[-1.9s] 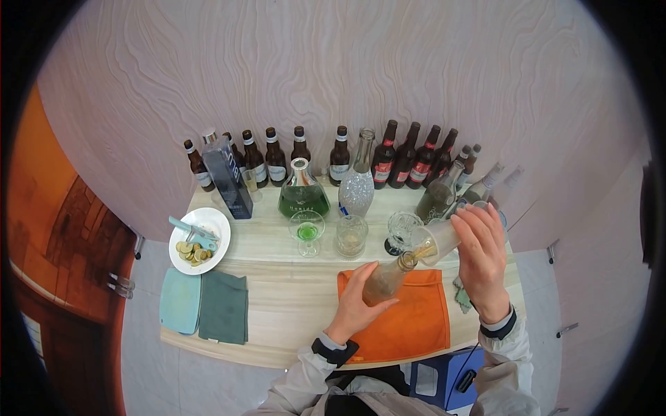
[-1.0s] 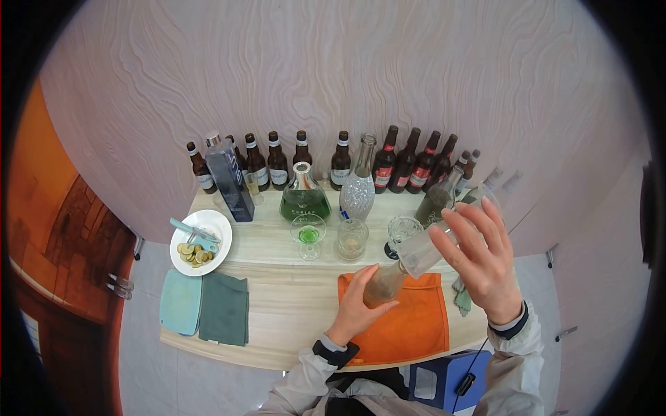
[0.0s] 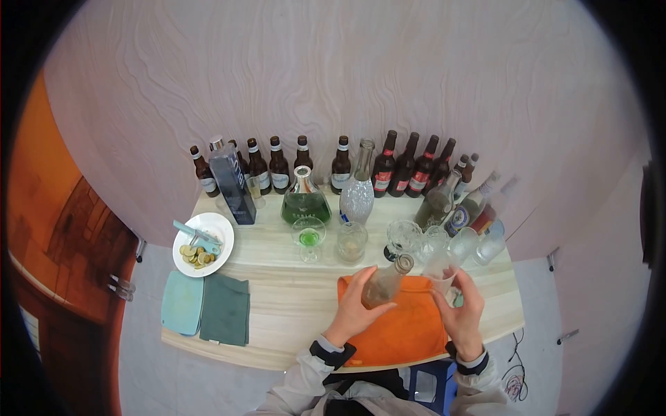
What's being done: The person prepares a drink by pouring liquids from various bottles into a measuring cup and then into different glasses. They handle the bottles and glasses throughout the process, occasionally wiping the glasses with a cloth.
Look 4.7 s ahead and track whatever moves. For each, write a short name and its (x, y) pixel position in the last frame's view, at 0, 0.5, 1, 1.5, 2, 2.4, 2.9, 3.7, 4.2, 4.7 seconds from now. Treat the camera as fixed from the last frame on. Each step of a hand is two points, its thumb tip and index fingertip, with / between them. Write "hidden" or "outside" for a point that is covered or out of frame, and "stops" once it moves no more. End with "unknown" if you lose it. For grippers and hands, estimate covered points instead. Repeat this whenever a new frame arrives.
clear plastic measuring cup: (441, 276) (362, 333) (361, 318) stops
clear bottle of yellow liquid: (383, 284) (382, 284) (376, 282) (412, 189) (407, 189) (401, 198) stops
cut-glass tumbler: (351, 241) (351, 241) (351, 241) (351, 241) (351, 241) (351, 241) (351, 241) (351, 239) (380, 277) (383, 294)
left hand: (392, 304)/(374, 265) (378, 342)/(368, 320) (361, 328)/(356, 309) stops
right hand: (432, 293)/(450, 268) (367, 354)/(374, 327) (381, 282)/(385, 258) (459, 142)/(462, 122) (417, 160)/(425, 152) (411, 168)/(422, 158) (393, 255)/(404, 230) (341, 250)/(359, 224) (379, 294)/(385, 254) (388, 310)/(383, 279)

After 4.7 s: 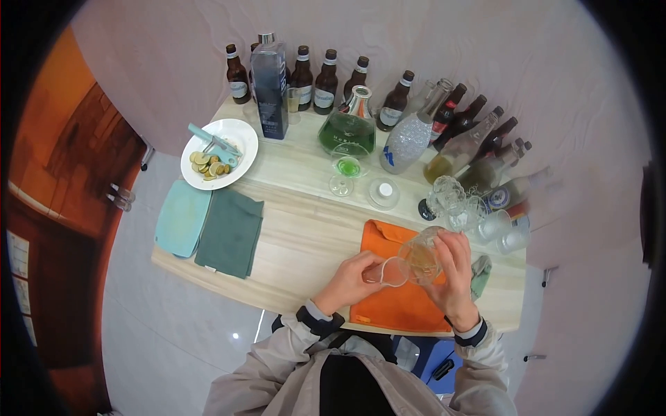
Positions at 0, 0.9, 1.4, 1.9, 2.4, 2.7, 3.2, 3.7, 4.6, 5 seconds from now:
cut-glass tumbler: (425, 255) (418, 258) (424, 256) (433, 256) (430, 276) (426, 291) (426, 219) (393, 187) stops
textured clear bottle with blue logo: (410, 138) (410, 138) (410, 138) (410, 138) (410, 138) (410, 138) (410, 138) (410, 138) (412, 133) (481, 133)
right hand: (420, 274)/(433, 239) (427, 276)/(407, 265) (426, 279)/(413, 264) (429, 275)/(440, 239) (420, 286)/(424, 257) (429, 302)/(428, 273) (411, 239)/(436, 201) (380, 198)/(406, 173) (427, 93)/(433, 102) (527, 84)/(524, 92)

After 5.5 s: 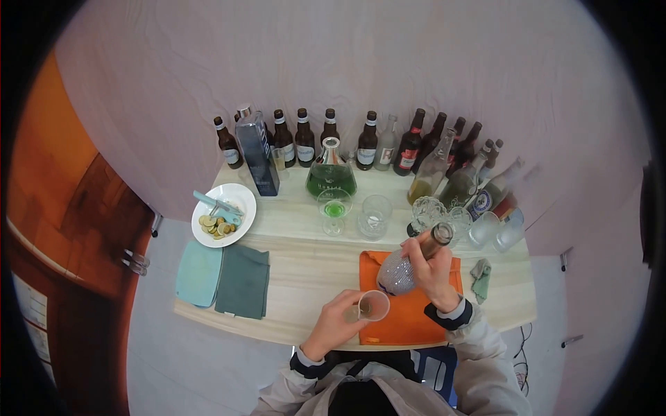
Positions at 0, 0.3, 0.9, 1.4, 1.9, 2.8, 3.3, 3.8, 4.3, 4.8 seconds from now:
clear plastic measuring cup: (368, 308) (387, 312) (458, 298) (473, 222) (472, 218) stops
left hand: (369, 319)/(368, 297) (384, 323)/(386, 296) (423, 318)/(418, 282) (421, 286)/(405, 245) stops
right hand: (410, 241)/(411, 246) (410, 272)/(420, 244) (439, 307)/(453, 286) (485, 232)/(489, 202) (489, 226)/(487, 197) (491, 220)/(486, 195) (496, 222)/(486, 194) (495, 222)/(483, 192) (497, 217)/(474, 196) (497, 222)/(478, 196)

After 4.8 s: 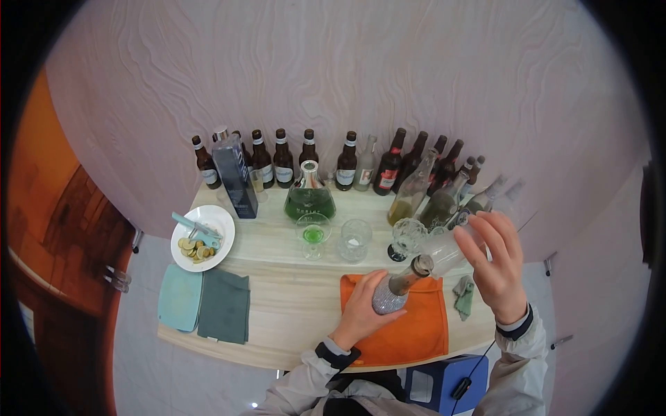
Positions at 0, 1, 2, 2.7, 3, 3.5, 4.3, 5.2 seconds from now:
clear plastic measuring cup: (450, 251) (423, 326) (415, 338) (416, 336) (412, 323) (384, 307) (421, 290) (384, 304)
textured clear bottle with blue logo: (392, 292) (389, 288) (373, 186) (367, 189) stops
stemmed cocktail glass: (313, 235) (313, 235) (313, 235) (313, 235) (314, 234) (314, 237) (429, 274) (412, 294)
left hand: (403, 310)/(384, 270) (398, 307)/(377, 266) (387, 200)/(365, 173) (317, 201)/(297, 174) (312, 253)/(293, 227) (326, 246)/(302, 220) (436, 292)/(420, 248) (393, 314)/(382, 288)
right hand: (479, 250)/(460, 227) (412, 333)/(424, 318) (409, 339)/(420, 328) (412, 338)/(420, 327) (401, 330)/(413, 315) (376, 321)/(391, 296) (423, 288)/(437, 261) (423, 298)/(425, 284)

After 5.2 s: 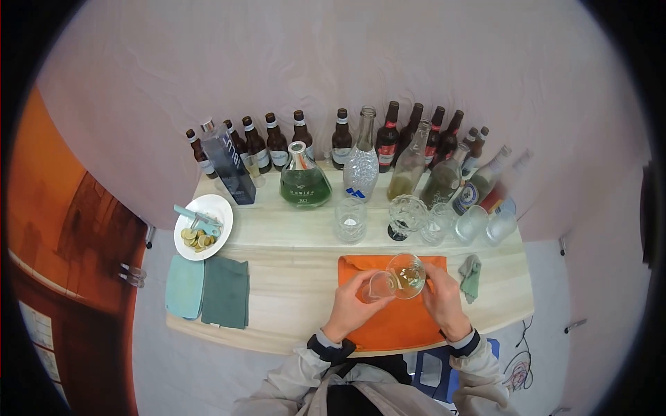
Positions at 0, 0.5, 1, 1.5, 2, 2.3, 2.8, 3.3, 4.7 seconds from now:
stemmed cocktail glass: (408, 277) (408, 275) (398, 278) (400, 277) (428, 291) (431, 307) (430, 313) (339, 337) (310, 221)
left hand: (389, 298)/(376, 269) (389, 299)/(377, 271) (388, 297)/(376, 271) (389, 298)/(377, 272) (388, 296)/(377, 271) (388, 297)/(377, 271) (375, 301)/(359, 270) (344, 355)/(339, 320) (287, 226)/(275, 204)
right hand: (421, 280)/(420, 265) (424, 275)/(415, 260) (415, 284)/(398, 263) (422, 282)/(402, 262) (441, 297)/(438, 285) (440, 311)/(436, 303) (442, 317)/(442, 309) (342, 340)/(340, 324) (380, 307)/(398, 278)

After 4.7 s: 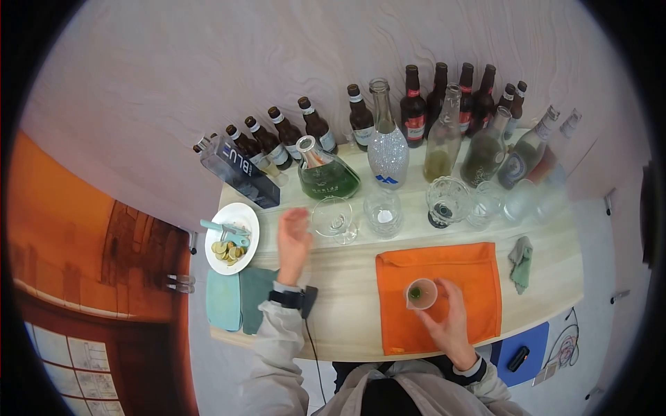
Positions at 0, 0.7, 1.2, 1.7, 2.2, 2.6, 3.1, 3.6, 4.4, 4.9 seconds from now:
clear plastic measuring cup: (420, 294) (420, 293) (445, 294) (477, 293) (448, 287) (446, 285) (445, 287) (432, 299) (431, 298) (480, 282)
wide decanter of green liquid with silver neck: (326, 174) (305, 165) (276, 255) (414, 299) (415, 291) stops
left hand: (314, 229)/(297, 207) (287, 140)/(280, 128) (211, 249)/(201, 208) (425, 318)/(418, 292) (431, 308)/(422, 278) (431, 310)/(421, 277) (430, 310)/(422, 276) (430, 310)/(422, 275) (429, 310)/(422, 277) (429, 309)/(420, 282)
right hand: (421, 312)/(440, 281) (413, 307)/(424, 282) (436, 307)/(451, 283) (473, 303)/(493, 276) (467, 289)/(459, 266) (470, 284)/(459, 261) (473, 286)/(453, 264) (453, 300)/(431, 289) (460, 300)/(435, 285) (467, 301)/(483, 274)

